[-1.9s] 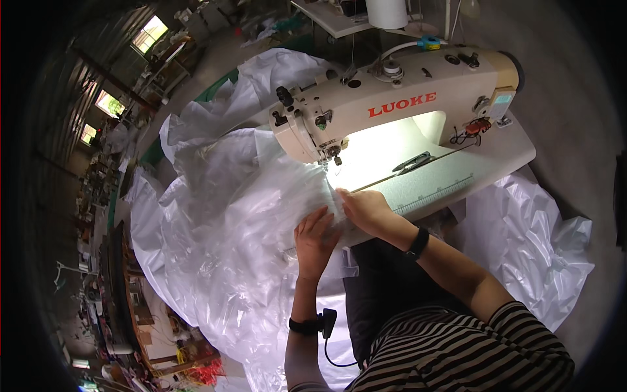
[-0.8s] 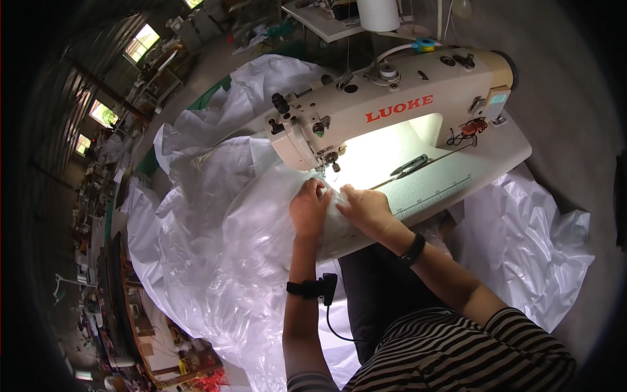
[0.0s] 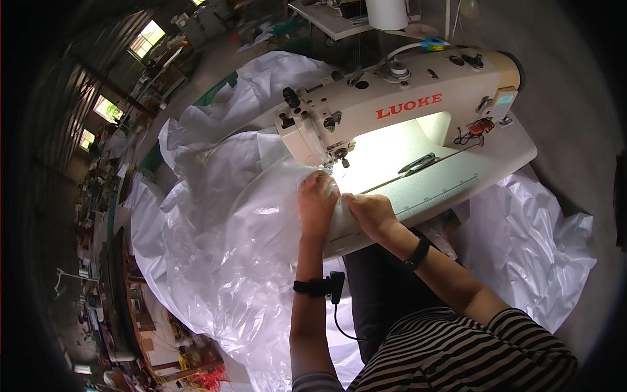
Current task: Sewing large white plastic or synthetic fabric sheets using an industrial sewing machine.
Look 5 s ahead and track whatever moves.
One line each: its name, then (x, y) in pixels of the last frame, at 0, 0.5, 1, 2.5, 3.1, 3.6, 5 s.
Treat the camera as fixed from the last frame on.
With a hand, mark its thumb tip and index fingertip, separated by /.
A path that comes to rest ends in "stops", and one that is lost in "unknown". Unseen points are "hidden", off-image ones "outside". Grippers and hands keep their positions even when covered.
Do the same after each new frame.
large white plastic sheet: (251, 233) (250, 228) (247, 229) (247, 223) (248, 220) (246, 222) (255, 246)
left hand: (333, 191)/(328, 178) (327, 224)/(335, 203) (320, 210)/(330, 193) (333, 192)/(327, 185) (331, 183)/(326, 183) (327, 178)/(324, 178) (220, 262)/(211, 257)
right hand: (350, 203)/(347, 198) (348, 215)/(346, 200) (344, 204)/(343, 189) (343, 184)/(346, 184) (351, 191)/(347, 185) (349, 185)/(347, 184) (328, 276)/(323, 274)

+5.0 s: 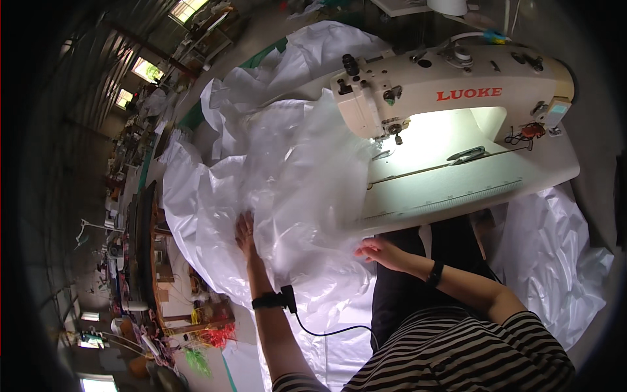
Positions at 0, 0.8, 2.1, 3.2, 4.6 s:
large white plastic sheet: (289, 211) (284, 213) (338, 248) (336, 244) (321, 234)
left hand: (251, 223)/(243, 216) (229, 254)/(219, 254) (313, 231)/(306, 210) (438, 310)/(436, 309) (275, 277)/(270, 273)
right hand: (359, 252)/(354, 249) (332, 281)/(326, 277) (435, 298)/(427, 296) (438, 289)/(437, 269) (405, 249)/(399, 223)

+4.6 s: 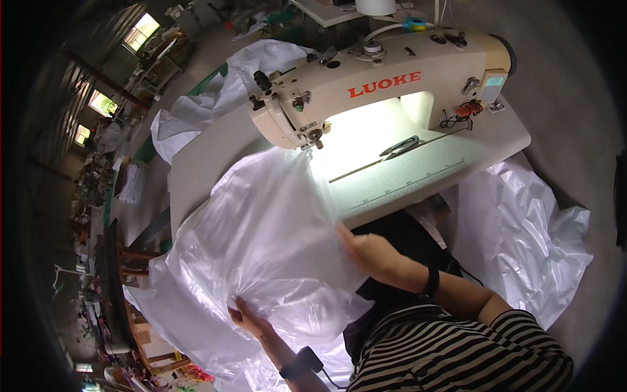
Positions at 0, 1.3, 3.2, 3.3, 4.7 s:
large white plastic sheet: (269, 250) (267, 256) (283, 269) (282, 268) (259, 238)
left hand: (236, 299)/(231, 295) (249, 315)/(242, 309) (387, 308)/(384, 302) (381, 307)/(377, 299) (231, 265)/(225, 271)
right hand: (353, 251)/(342, 226) (357, 316)/(355, 314) (389, 280)/(383, 263) (389, 277)/(383, 257) (335, 198)/(334, 192)

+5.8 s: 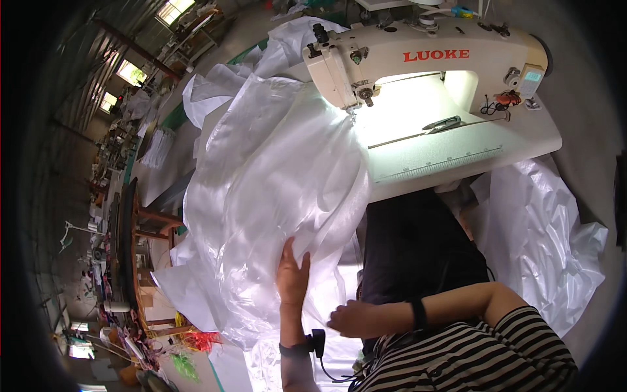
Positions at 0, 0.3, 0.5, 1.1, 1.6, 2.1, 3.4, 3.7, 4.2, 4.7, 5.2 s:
large white plastic sheet: (274, 206) (277, 209) (292, 220) (304, 216) (307, 214) (308, 222) (288, 194) (278, 184) (260, 180) (256, 178) (250, 189)
dark metal thread snips: (443, 123) (443, 123) (443, 123) (443, 123) (443, 123) (443, 123) (443, 123) (443, 123) (443, 123) (443, 123) (414, 145)
left hand: (307, 253)/(294, 240) (320, 275)/(317, 266) (394, 312)/(390, 314) (323, 261)/(313, 241) (359, 253)/(359, 253) (412, 258)/(411, 252) (333, 255)/(340, 242) (333, 210)/(341, 191) (339, 172)/(347, 154) (322, 153)/(329, 138) (304, 181)/(311, 161)
right hand: (340, 332)/(332, 324) (379, 266)/(370, 260) (354, 296)/(343, 292) (413, 259)/(406, 254) (409, 240)/(409, 228) (425, 247)/(418, 234) (378, 204)/(382, 201) (367, 168)/(370, 164) (384, 154)/(376, 145) (441, 122)/(447, 124) (410, 154)/(414, 145)

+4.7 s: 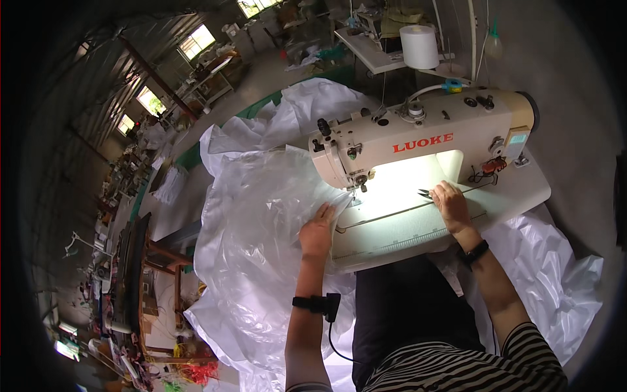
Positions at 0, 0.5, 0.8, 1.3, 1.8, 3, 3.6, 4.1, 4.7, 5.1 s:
large white plastic sheet: (266, 240) (261, 249) (256, 254) (256, 258) (237, 315) (241, 312) (142, 225) (190, 285) (268, 287) (319, 296)
dark metal thread snips: (432, 195) (405, 218) (357, 219) (400, 212) stops
left hand: (325, 221)/(331, 208) (308, 246)/(315, 229) (308, 261)/(313, 245) (308, 292)/(313, 272) (326, 344)/(318, 332) (265, 359)/(257, 353) (213, 324)/(204, 318) (198, 349)/(192, 339) (308, 355)/(311, 342) (297, 280)/(274, 262)
right hand: (432, 193)/(438, 194) (402, 225)/(406, 216) (362, 225)/(360, 215) (366, 240)/(349, 224) (263, 293)/(259, 293) (325, 372)/(306, 366) (344, 304)/(333, 294) (355, 308)/(349, 303) (314, 272)/(303, 264) (392, 307)/(383, 299)

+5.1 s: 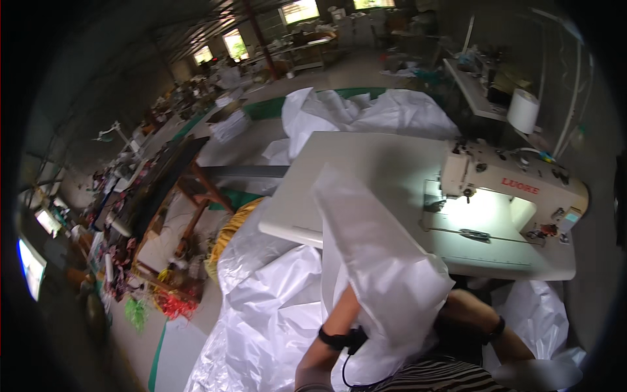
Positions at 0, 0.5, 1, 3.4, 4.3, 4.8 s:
large white plastic sheet: (382, 279) (412, 277) (418, 297) (306, 235) (153, 180) (348, 227)
left hand: (369, 256)/(357, 230) (432, 280)/(435, 255) (389, 284)/(382, 258) (158, 330)/(136, 317) (171, 339)/(177, 335) (390, 357)/(402, 348)
right hand: (437, 313)/(431, 304) (447, 254)/(440, 228) (484, 257)/(488, 226) outside (263, 15)/(263, 21) (424, 192)/(433, 165)

